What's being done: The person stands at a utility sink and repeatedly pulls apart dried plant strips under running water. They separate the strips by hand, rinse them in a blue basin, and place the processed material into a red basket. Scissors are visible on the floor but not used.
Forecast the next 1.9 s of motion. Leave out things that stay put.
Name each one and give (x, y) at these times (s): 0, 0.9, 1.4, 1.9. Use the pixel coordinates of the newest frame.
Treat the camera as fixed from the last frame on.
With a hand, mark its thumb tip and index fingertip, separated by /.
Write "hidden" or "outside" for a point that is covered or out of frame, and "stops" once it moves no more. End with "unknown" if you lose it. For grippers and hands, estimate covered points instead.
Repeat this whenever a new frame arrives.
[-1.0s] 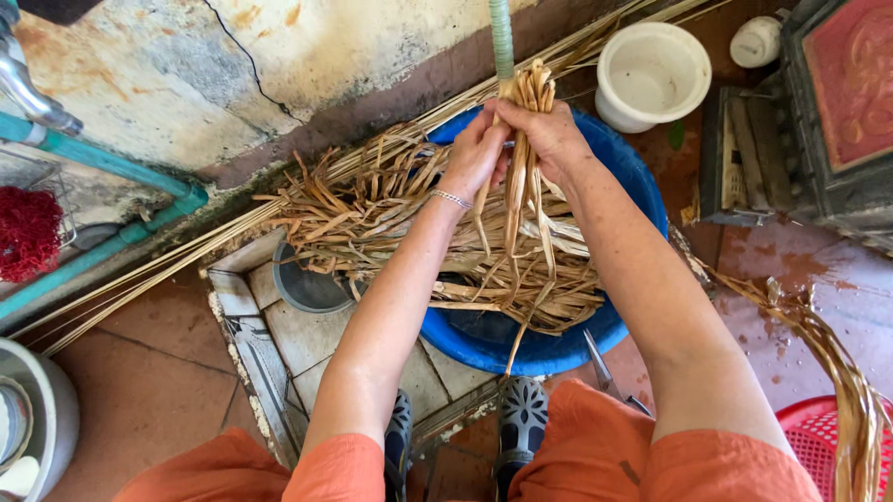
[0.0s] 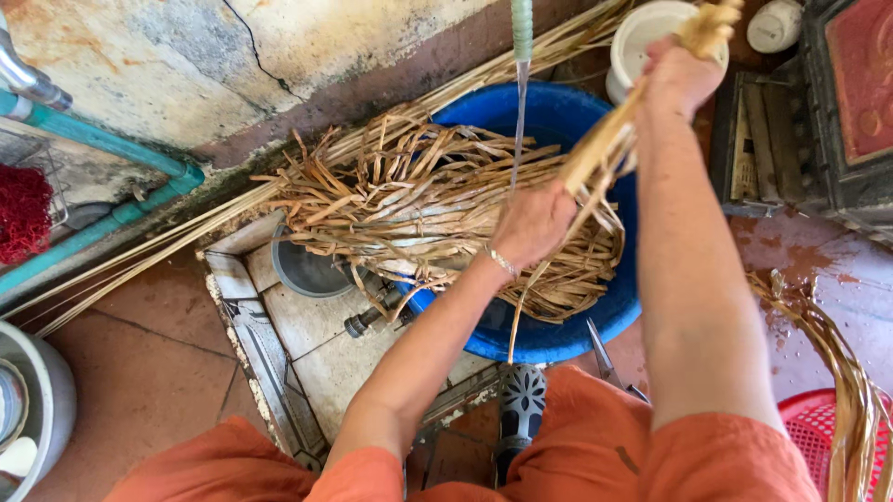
bunch of dried plant strips: (600, 151) (693, 181) (692, 160) (633, 127)
left hand: (565, 196)/(569, 200) (527, 310)/(522, 310) (462, 277)/(455, 280) (602, 222)/(561, 86)
right hand: (660, 47)/(657, 46) (866, 61)/(854, 64) outside outside

